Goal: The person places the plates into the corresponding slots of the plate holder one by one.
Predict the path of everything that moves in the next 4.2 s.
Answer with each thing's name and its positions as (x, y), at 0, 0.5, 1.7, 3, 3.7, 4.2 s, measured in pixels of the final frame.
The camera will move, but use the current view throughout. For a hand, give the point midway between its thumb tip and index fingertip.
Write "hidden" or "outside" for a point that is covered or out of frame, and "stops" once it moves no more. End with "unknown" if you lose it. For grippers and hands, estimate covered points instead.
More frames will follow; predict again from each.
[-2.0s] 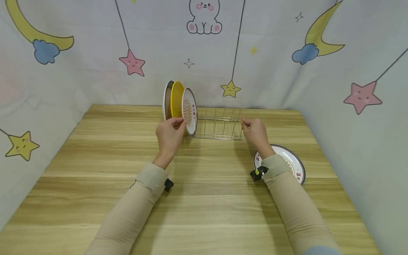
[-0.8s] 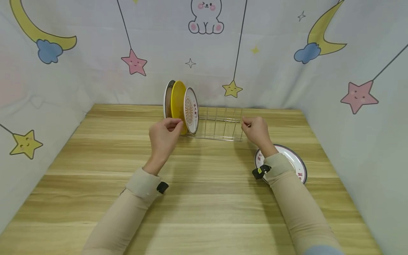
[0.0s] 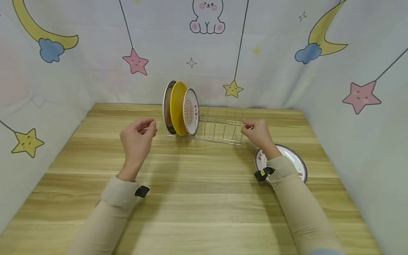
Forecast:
left hand: (153, 121) (148, 121) (158, 123) stops
right hand: (238, 126) (237, 128) (237, 130) (237, 128) (256, 124) (263, 137)

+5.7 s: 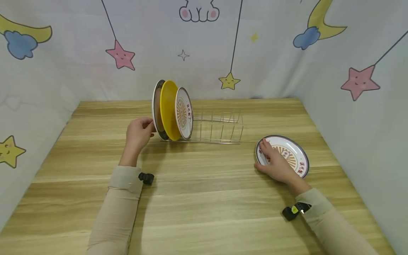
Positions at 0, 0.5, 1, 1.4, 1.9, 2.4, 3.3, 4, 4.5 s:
white plate with orange sunburst pattern: (282, 157) (281, 158) (281, 158) (282, 155) (281, 141) (277, 137) (268, 125) (248, 114) (223, 112)
right hand: (253, 152) (253, 158) (254, 156) (259, 151) (271, 138) (275, 132) (270, 118) (252, 110) (227, 109)

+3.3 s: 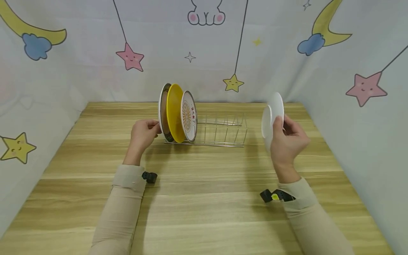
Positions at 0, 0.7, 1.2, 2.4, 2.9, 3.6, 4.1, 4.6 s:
white plate with orange sunburst pattern: (273, 122) (255, 110) (232, 108) (208, 110) (206, 118) (201, 117) stops
right hand: (275, 116) (257, 107) (234, 106) (208, 108) (204, 114) (197, 119) (191, 123) (194, 122)

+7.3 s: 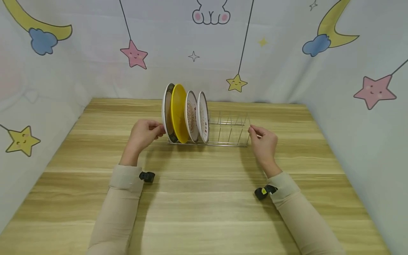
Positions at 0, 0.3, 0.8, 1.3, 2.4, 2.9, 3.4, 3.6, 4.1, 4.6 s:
metal wire plate rack: (210, 132) (210, 135) (212, 138) (210, 141) (201, 146) (198, 147) (194, 147) stops
white plate with orange sunburst pattern: (191, 116) (192, 116) (191, 117) (188, 118) (176, 118) (172, 120) (168, 121) stops
white plate with orange sunburst pattern: (203, 117) (203, 117) (203, 119) (200, 120) (185, 122) (182, 123) (178, 125) stops
left hand: (162, 128) (160, 134) (160, 141) (166, 148) (191, 152) (195, 152) (197, 153) (196, 154) (193, 152) (193, 152)
right hand: (245, 127) (245, 128) (245, 133) (240, 139) (222, 150) (216, 157) (208, 163) (206, 165) (208, 164) (225, 142)

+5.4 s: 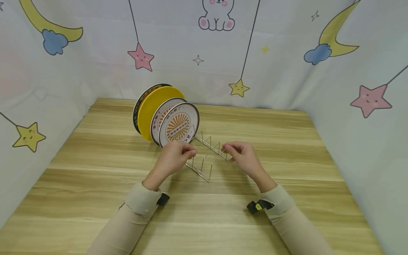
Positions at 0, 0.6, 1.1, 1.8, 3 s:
metal wire plate rack: (194, 145) (196, 146) (198, 149) (203, 150) (209, 151)
white plate with orange sunburst pattern: (170, 122) (178, 119) (188, 116) (198, 115) (211, 117)
white plate with orange sunburst pattern: (178, 127) (184, 125) (192, 124) (200, 124) (211, 126)
right hand: (220, 147) (219, 153) (217, 161) (215, 167) (216, 173)

